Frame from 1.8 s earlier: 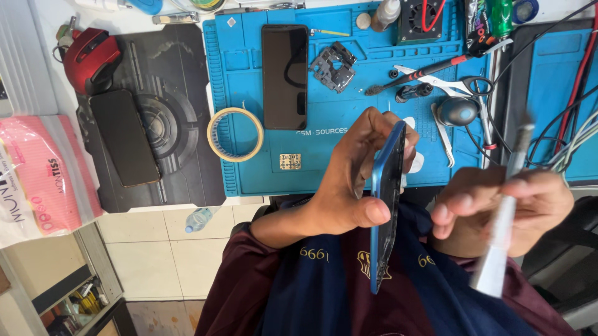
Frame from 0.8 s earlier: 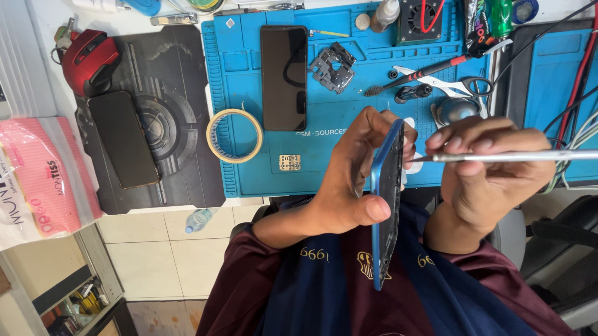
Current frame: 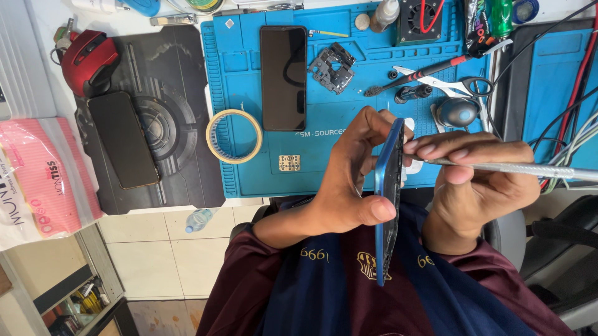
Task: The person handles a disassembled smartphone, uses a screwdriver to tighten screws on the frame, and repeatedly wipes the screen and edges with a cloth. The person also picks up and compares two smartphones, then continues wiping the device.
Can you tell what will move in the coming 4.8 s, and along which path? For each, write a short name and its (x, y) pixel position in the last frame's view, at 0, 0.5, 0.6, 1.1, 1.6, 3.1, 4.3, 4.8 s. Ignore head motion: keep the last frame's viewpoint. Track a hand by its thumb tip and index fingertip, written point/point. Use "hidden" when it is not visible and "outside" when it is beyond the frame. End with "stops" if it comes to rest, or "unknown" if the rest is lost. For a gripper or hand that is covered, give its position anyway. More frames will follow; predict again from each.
silver craft knife: (509, 168) (509, 170) (509, 170) (509, 169) (508, 169) (508, 187) (508, 190) (508, 192)
left hand: (391, 212)/(393, 146) (391, 209)/(396, 146) (391, 209)/(396, 146) (393, 206)/(394, 147) (394, 206)/(395, 147) (394, 207)/(397, 144) (382, 193)/(395, 141) (381, 194)/(394, 142)
right hand: (460, 171)/(466, 151) (455, 174)/(462, 150) (455, 174)/(462, 150) (456, 174)/(462, 150) (455, 174)/(464, 151) (453, 187)/(465, 163) (448, 186)/(462, 163) (448, 186)/(464, 166)

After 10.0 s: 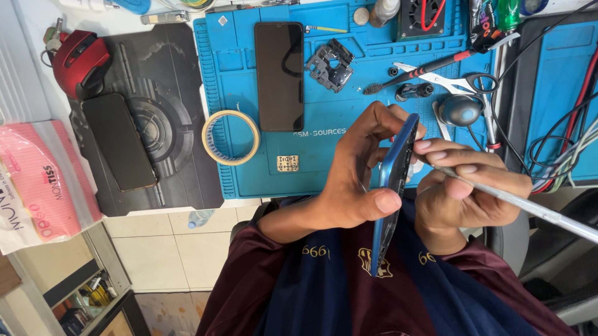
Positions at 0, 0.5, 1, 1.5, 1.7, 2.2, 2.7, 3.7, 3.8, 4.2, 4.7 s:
blue phone back cover: (393, 192) (389, 193) (388, 193) (388, 193) (389, 193) (390, 192) (389, 190) (384, 189) (379, 189) (383, 193) (387, 190)
silver craft knife: (509, 198) (509, 195) (509, 193) (509, 196) (509, 198) (509, 195) (509, 193) (523, 179) (531, 173) (521, 204) (514, 200)
left hand: (393, 203)/(405, 142) (384, 200)/(402, 142) (383, 197)/(399, 142) (385, 203)/(401, 144) (388, 202)/(403, 143) (387, 199)/(403, 142) (386, 199)/(402, 140) (362, 191)/(401, 143) (350, 188)/(400, 142) (366, 208)/(408, 149) (383, 205)/(410, 144)
right hand: (457, 190)/(474, 168) (456, 189)/(472, 168) (455, 188)/(471, 167) (457, 192)/(472, 169) (457, 191)/(473, 168) (455, 189)/(473, 167) (453, 189)/(470, 166) (489, 186)/(488, 161) (511, 181)/(508, 159) (470, 202)/(484, 175) (462, 197)/(479, 170)

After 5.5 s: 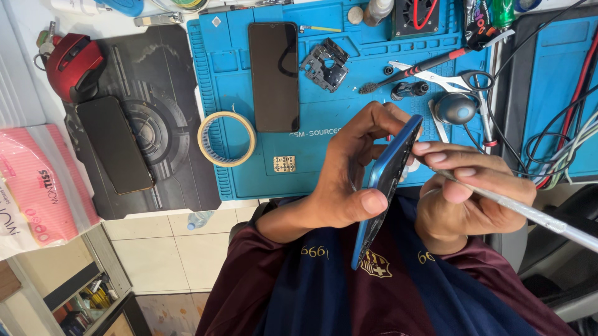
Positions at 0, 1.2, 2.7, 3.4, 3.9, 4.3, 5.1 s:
blue phone back cover: (385, 189) (386, 189) (389, 188) (382, 202) (386, 210) (358, 156) (330, 119)
silver craft knife: (512, 204) (510, 211) (510, 212) (527, 202) (535, 220) (515, 209) (386, 103)
left hand: (379, 205)/(404, 142) (391, 209)/(405, 140) (395, 211)/(404, 142) (354, 214)/(416, 153) (363, 226)/(413, 161) (338, 171)/(360, 101) (280, 81)/(303, 47)
right hand: (453, 195)/(471, 171) (448, 194)/(468, 174) (446, 194)/(467, 174) (499, 214)/(502, 181) (507, 224)/(511, 197) (448, 176)/(456, 165) (386, 123)/(394, 108)

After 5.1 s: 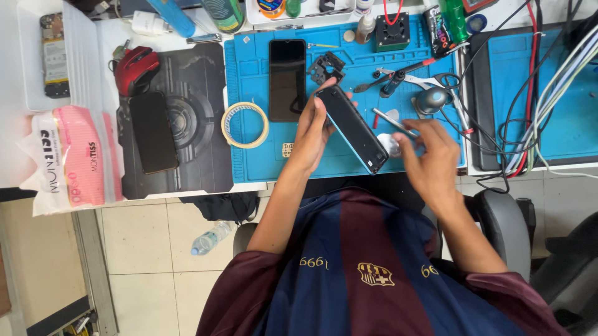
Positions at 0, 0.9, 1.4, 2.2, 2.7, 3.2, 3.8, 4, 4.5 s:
blue phone back cover: (352, 130) (361, 118) (368, 110) hidden hidden hidden hidden hidden (359, 126)
silver craft knife: (396, 124) (409, 137) (416, 144) stops
black smartphone body with screen: (287, 80) (305, 102) (347, 106) (353, 114) (347, 117) (340, 120) (340, 134) (346, 138) (355, 137)
left hand: (318, 97)/(335, 80) (326, 127)/(276, 90) (375, 135)/(319, 91) (362, 123)/(329, 88) (345, 113)/(326, 91) (332, 109)/(315, 82) (294, 111)/(299, 98) (301, 113)/(301, 91) (309, 118)/(314, 97)
right hand: (396, 136)/(403, 124) (370, 136)/(371, 119) (376, 133)/(366, 116) (366, 140)/(358, 120) (348, 159)/(359, 122) (350, 176)/(353, 125) (382, 163)/(372, 139) (391, 163)/(380, 140) (398, 161)/(403, 136)

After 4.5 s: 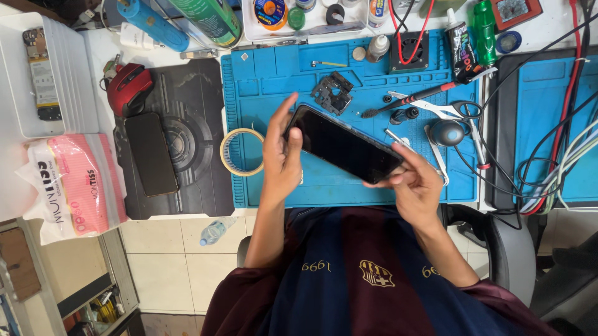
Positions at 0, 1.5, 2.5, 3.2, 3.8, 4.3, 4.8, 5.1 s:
blue phone back cover: (348, 133) hidden (344, 161) (347, 160) (345, 167) (352, 159) (353, 157) (347, 158)
black smartphone body with screen: (343, 147) (357, 161) (347, 202) (348, 181) (344, 214) (350, 184) (351, 178) (349, 212)
left hand: (292, 128)/(297, 103) (307, 140)/(315, 120) (283, 140)/(307, 126) (289, 145)/(311, 132) (287, 138)/(307, 124) (295, 141)/(313, 128) (299, 143)/(316, 130) (291, 137)/(306, 123)
right hand: (391, 170)/(396, 141) (378, 187)/(411, 148) (368, 233)/(388, 184) (365, 212)/(392, 169) (363, 243)/(387, 205) (366, 218)/(390, 170) (366, 214)/(395, 166) (367, 241)/(390, 202)

